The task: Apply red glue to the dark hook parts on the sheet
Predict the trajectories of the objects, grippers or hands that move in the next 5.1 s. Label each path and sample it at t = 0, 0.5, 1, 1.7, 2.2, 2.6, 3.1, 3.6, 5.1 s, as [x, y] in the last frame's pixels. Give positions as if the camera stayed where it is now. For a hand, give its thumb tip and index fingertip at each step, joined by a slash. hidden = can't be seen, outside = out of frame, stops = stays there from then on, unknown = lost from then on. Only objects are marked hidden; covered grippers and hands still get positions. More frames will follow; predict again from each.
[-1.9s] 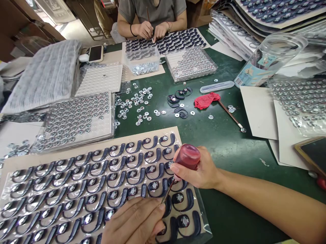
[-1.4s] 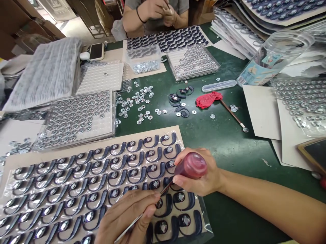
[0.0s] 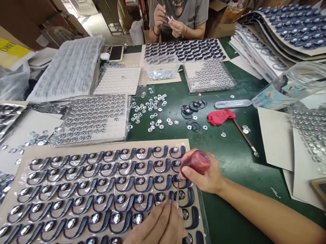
red glue bottle: [197, 163] [197, 159] [196, 163] [199, 156] [199, 155] [199, 155] [199, 156] [199, 156] [198, 144]
metal tweezers: [177, 197] [178, 196] [177, 197] hidden hidden hidden [175, 193] [175, 192] [171, 176]
right hand: [182, 169]/[183, 165] [183, 163]/[185, 161] [182, 168]/[184, 166] [186, 159]/[189, 162] [185, 159]/[187, 161] [185, 158]/[188, 162] [186, 158]/[187, 161] [186, 160]/[187, 162] [188, 145]/[188, 144]

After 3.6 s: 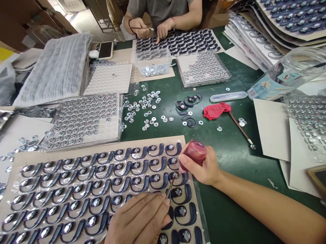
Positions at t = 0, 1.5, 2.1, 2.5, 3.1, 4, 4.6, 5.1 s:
red glue bottle: [194, 153] [192, 141] [188, 145] [189, 143] [192, 141] [193, 140] [189, 144] [189, 125]
metal tweezers: [169, 191] [165, 176] [171, 176] [171, 176] [170, 177] [166, 174] [150, 183] [160, 165]
left hand: [163, 214]/[173, 211] [161, 199]/[170, 189] [173, 204]/[176, 192] [172, 202]/[175, 192] [172, 201]/[175, 192] [159, 192]/[171, 188] [152, 180]/[163, 176] [150, 186]/[165, 179]
right hand: [180, 157]/[182, 160] [181, 142]/[182, 141] [175, 150]/[177, 147] [176, 148]/[177, 145] [179, 144]/[181, 144] [179, 141]/[180, 148] [175, 148]/[177, 148] [177, 128]/[179, 131]

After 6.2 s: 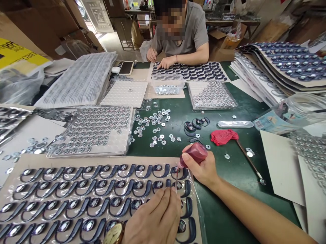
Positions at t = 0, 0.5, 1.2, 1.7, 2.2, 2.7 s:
metal tweezers: [176, 184] [176, 184] [177, 184] [175, 183] [174, 182] [159, 190]
left hand: [173, 215]/[181, 199] [172, 215]/[181, 200] [173, 215]/[181, 200] [169, 206]/[180, 197] [165, 199]/[179, 193] [162, 190]/[174, 185]
right hand: [183, 155]/[184, 160] [185, 152]/[185, 157] [187, 151]/[188, 158] [189, 150]/[189, 159] [187, 150]/[188, 160] [184, 154]/[185, 160]

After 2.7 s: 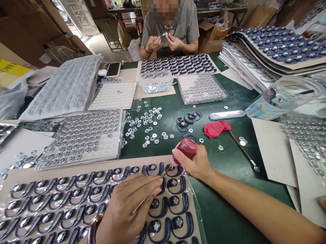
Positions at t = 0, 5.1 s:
cardboard sheet of dark hooks: [97, 210] outside

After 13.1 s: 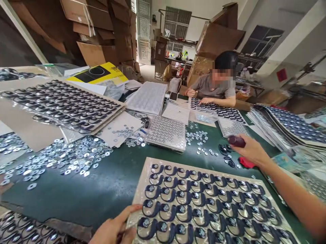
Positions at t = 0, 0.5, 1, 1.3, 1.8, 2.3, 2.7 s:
red glue bottle: [237, 141] [195, 141] [285, 168] [272, 168] [273, 168] [308, 195] [246, 189]
metal tweezers: hidden hidden hidden hidden hidden [243, 152] [202, 148]
cardboard sheet of dark hooks: hidden [203, 196] [199, 199] [194, 197] stops
red cloth: [247, 163] [247, 163] [247, 163] [247, 163] [246, 160] [259, 177] [203, 164]
right hand: [230, 144]/[234, 144] [193, 136]/[186, 143] [272, 160]/[270, 160] [264, 165]/[261, 160] [267, 166]/[261, 160] [288, 193]/[289, 177] [233, 193]/[233, 176]

